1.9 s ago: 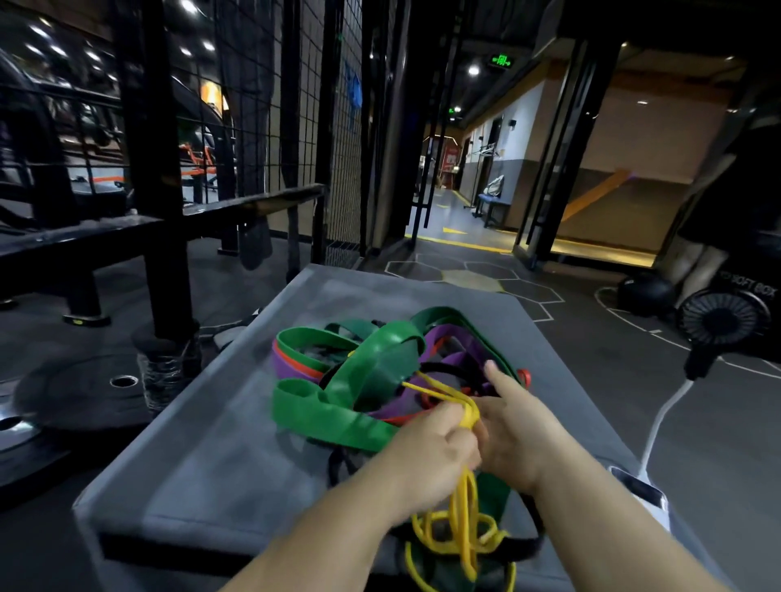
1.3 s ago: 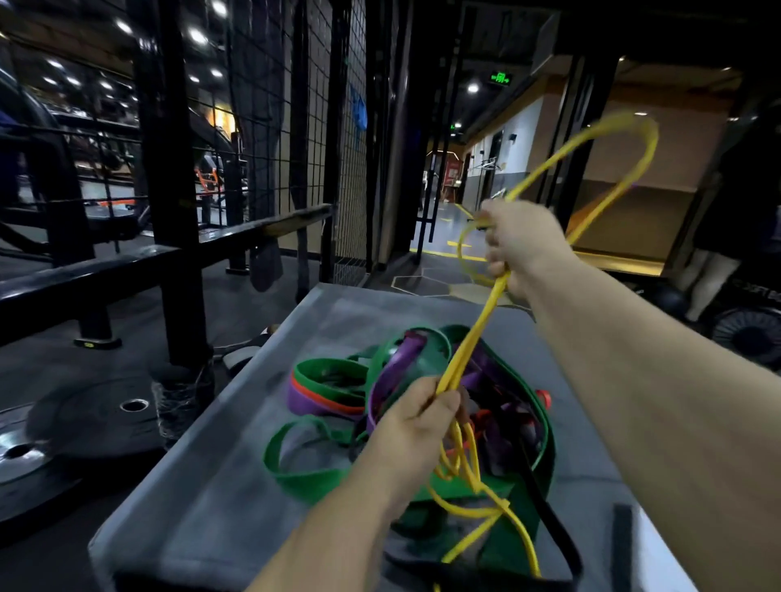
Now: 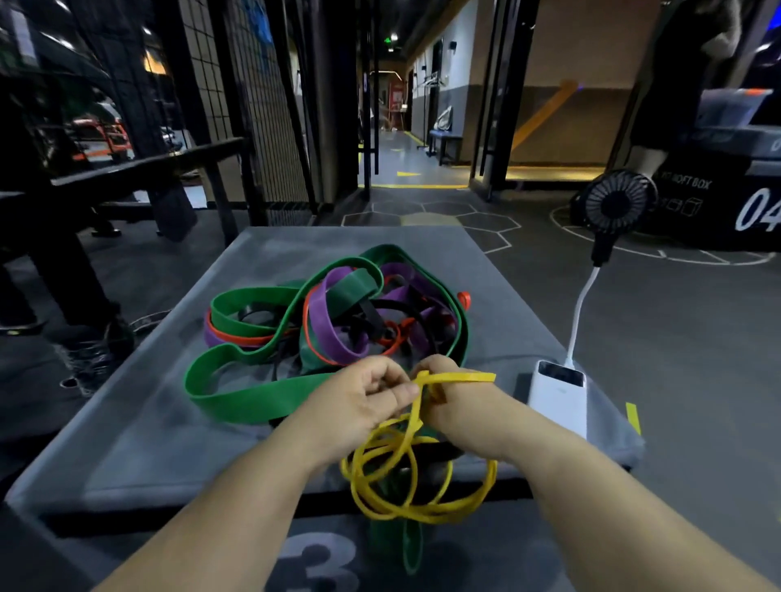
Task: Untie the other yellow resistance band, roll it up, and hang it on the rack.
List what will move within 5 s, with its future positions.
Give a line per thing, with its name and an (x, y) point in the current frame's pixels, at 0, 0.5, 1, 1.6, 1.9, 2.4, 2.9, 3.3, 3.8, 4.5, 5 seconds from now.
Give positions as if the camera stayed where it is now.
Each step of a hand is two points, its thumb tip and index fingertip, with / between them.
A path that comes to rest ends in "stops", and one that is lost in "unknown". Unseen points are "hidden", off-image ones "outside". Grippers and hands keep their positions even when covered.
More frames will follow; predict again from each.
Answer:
yellow resistance band: (412, 464) (424, 461) (437, 487) (449, 503) (453, 496) (439, 469) (403, 480) (398, 468) (408, 480) (398, 482) (399, 489)
left hand: (416, 385)/(411, 395) (425, 408)/(418, 403) (439, 419)/(427, 390) (479, 460)/(479, 422) (476, 472)/(475, 480) (435, 412)/(452, 425) (407, 393)/(396, 387) (365, 386)/(377, 385) (436, 407)/(423, 384) (407, 370)/(405, 397) (416, 361)/(423, 392)
right hand: (421, 404)/(409, 374) (422, 344)/(400, 372) (441, 346)/(449, 382) (447, 321)/(421, 352) (494, 285)/(463, 314) (506, 297)/(496, 286) (431, 344)/(418, 370) (489, 303)/(480, 321) (424, 340)/(407, 331) (433, 362)/(402, 437) (419, 347)/(429, 406)

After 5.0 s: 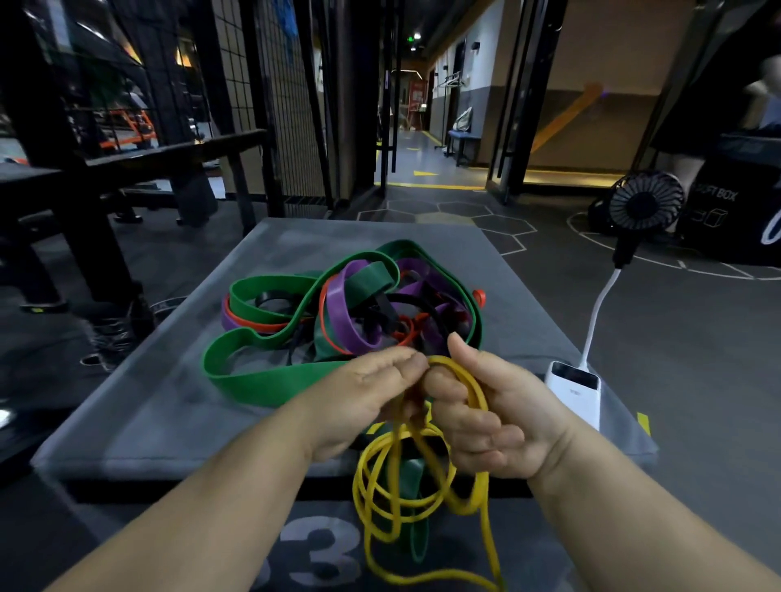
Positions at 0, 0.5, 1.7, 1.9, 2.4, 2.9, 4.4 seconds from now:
yellow resistance band: (412, 474) (412, 465) (437, 457) (467, 449) (418, 456) (414, 452) (462, 426)
left hand: (434, 350)/(439, 382) (440, 341)/(423, 380) (443, 390)/(433, 417) (462, 416)/(460, 444) (443, 364)/(432, 359) (428, 364)/(433, 340) (441, 399)/(431, 409)
right hand: (438, 336)/(446, 394) (449, 346)/(436, 391) (590, 243)/(581, 246) (595, 248)/(576, 237) (433, 329)/(429, 395) (426, 356)/(461, 396) (558, 250)/(529, 212)

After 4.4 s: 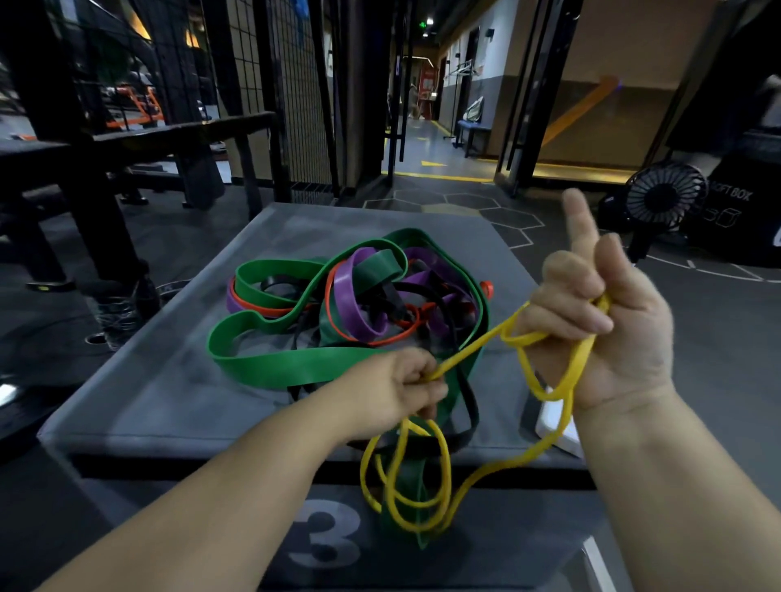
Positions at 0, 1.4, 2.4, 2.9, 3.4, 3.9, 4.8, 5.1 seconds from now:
yellow resistance band: (470, 415) (449, 421) (463, 427) (457, 430) (459, 448) (454, 436) (471, 387) (535, 351)
left hand: (448, 387)/(438, 397) (430, 380)/(420, 386) (406, 330)/(369, 350) (442, 368)/(438, 346) (462, 357)/(445, 368) (432, 383)/(444, 363) (466, 354)/(470, 381) (440, 421)/(437, 430)
right hand: (578, 238)/(548, 198) (460, 329)/(459, 310) (490, 346)/(405, 432) (435, 351)/(431, 423) (424, 375)/(446, 415) (468, 341)/(489, 377) (513, 274)/(470, 235) (586, 248)/(576, 224)

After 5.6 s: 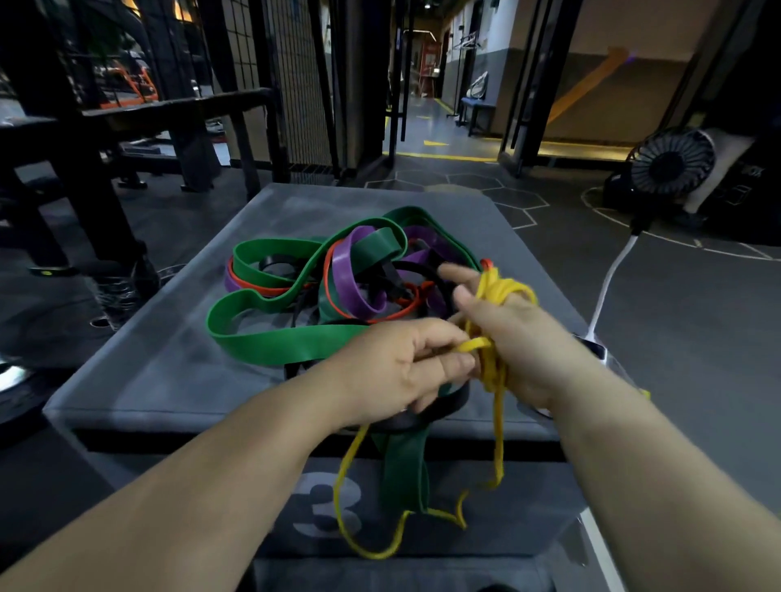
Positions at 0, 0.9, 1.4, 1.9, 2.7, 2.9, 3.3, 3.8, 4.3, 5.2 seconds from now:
yellow resistance band: (491, 348) (436, 413) (444, 408) (458, 381) (469, 375) (450, 400) (449, 413) (443, 389) (432, 387) (599, 301)
left hand: (474, 361)/(474, 375) (420, 287)/(436, 302) (453, 332)/(456, 336) (438, 302)/(445, 337) (454, 351)/(465, 346) (437, 339)/(412, 304) (450, 320)/(450, 316) (448, 339)/(434, 334) (419, 321)/(437, 321) (439, 397)/(430, 402)
right hand: (457, 287)/(437, 270) (421, 316)/(438, 361) (434, 303)/(466, 344) (459, 268)/(481, 332) (439, 301)/(421, 296) (439, 290)/(425, 356) (426, 315)/(457, 351) (444, 342)/(456, 363) (449, 324)/(458, 348) (685, 208)/(669, 242)

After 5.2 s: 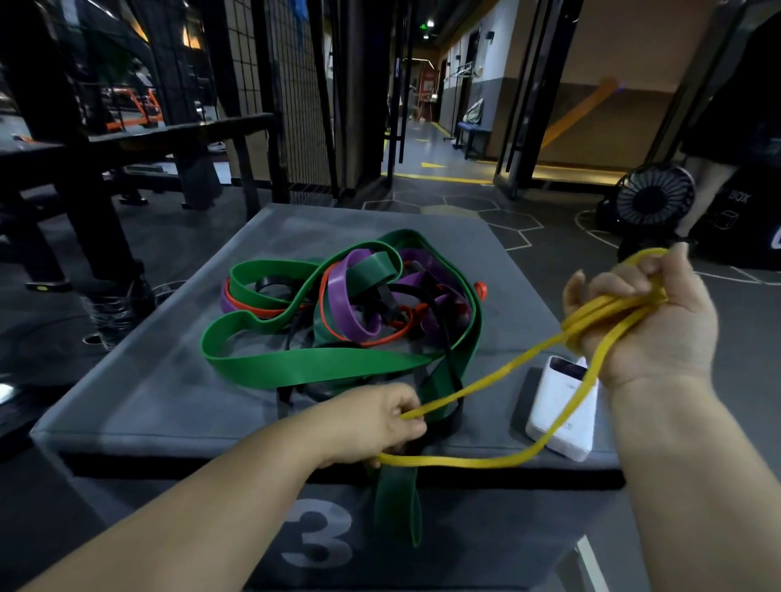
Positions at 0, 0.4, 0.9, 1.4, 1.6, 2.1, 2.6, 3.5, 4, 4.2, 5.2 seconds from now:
yellow resistance band: (586, 330) (463, 418) (437, 421) (442, 425) (436, 431) (425, 418) (417, 396) (433, 376) (412, 402) (374, 380) hidden
left hand: (431, 423)/(422, 428) (460, 405)/(464, 390) (410, 366)/(395, 334) (436, 358)/(425, 341) (439, 342)/(454, 332) (425, 405)/(436, 366) (411, 365)/(413, 338) (424, 347)/(428, 346) (403, 360)/(409, 353) (364, 337)/(367, 329) unknown
right hand: (666, 241)/(651, 274) (426, 344)/(418, 391) (433, 372)/(441, 396) (422, 374)/(420, 403) (415, 364)/(422, 402) (434, 347)/(452, 378) (441, 366)/(437, 375) (469, 296)/(471, 340) (405, 379)/(400, 382) (372, 388)/(361, 368) unknown

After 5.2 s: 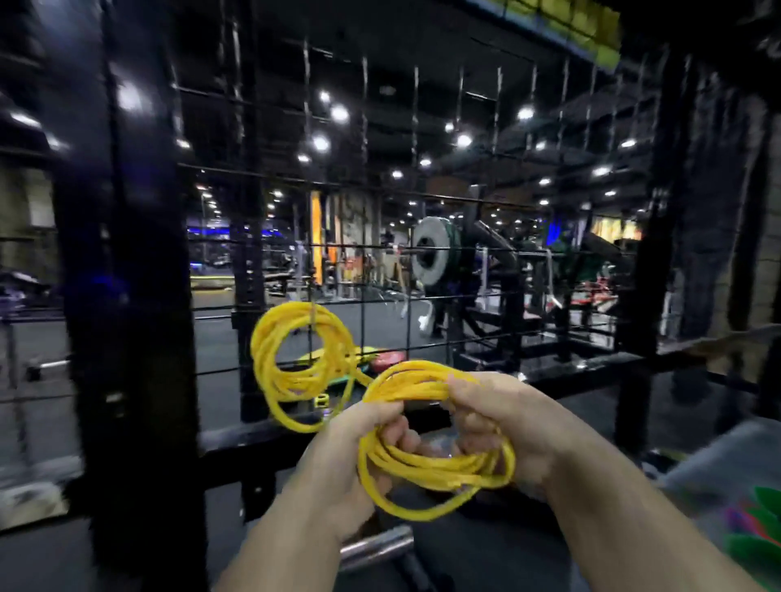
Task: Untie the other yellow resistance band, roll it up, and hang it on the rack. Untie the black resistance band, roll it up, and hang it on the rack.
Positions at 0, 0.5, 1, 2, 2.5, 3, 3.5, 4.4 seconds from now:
yellow resistance band: (433, 439) (334, 339) (314, 336) (309, 361) (311, 357) (320, 352) hidden hidden
left hand: (406, 414)/(404, 423) (297, 292)/(305, 328) (268, 289)/(287, 309) (304, 378)/(273, 367) (306, 393)/(298, 408) (361, 425)/(357, 445) (741, 548)/(725, 568) outside
right hand: (428, 383)/(457, 408) (340, 274)/(347, 297) (305, 275)/(319, 298) (321, 314)/(328, 367) (319, 380)/(330, 393) (401, 398)/(390, 427) outside outside

